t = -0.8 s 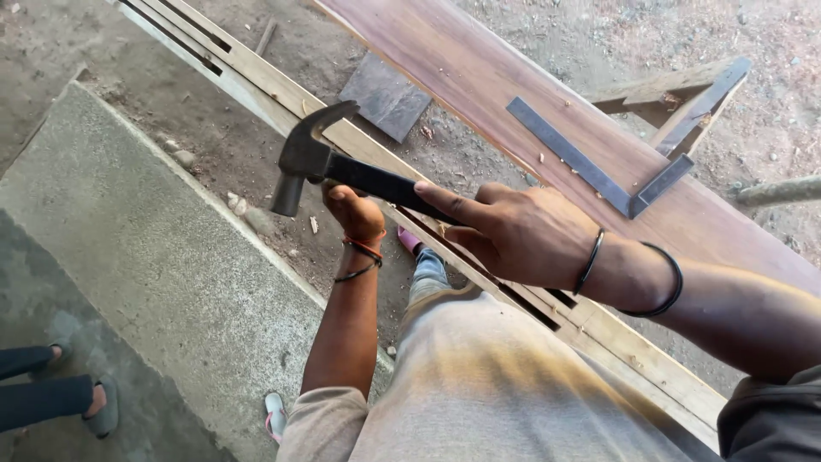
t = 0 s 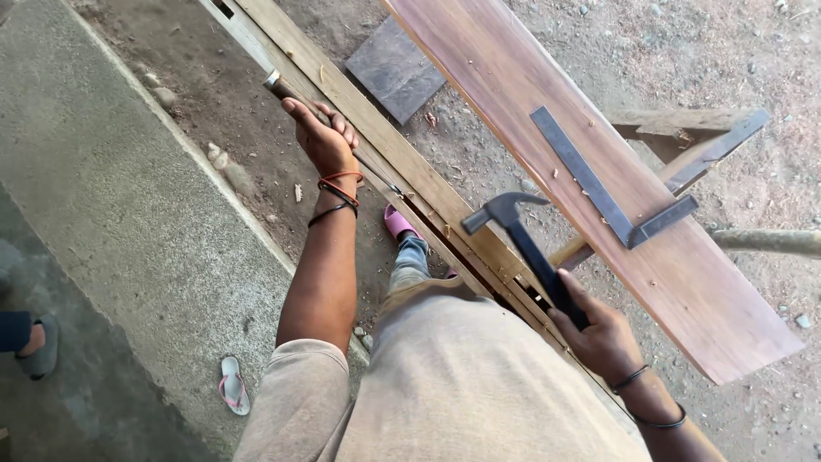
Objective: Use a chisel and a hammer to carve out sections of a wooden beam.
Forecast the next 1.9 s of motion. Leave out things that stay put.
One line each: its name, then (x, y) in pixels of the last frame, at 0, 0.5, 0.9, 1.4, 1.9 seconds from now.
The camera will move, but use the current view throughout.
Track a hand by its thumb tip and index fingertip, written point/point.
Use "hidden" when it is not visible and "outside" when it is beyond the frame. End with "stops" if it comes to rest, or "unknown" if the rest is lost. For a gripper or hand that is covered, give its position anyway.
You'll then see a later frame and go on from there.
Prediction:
black claw hammer: (526, 246) (511, 256) stops
right hand: (554, 317)/(565, 272) (536, 322)/(544, 278) stops

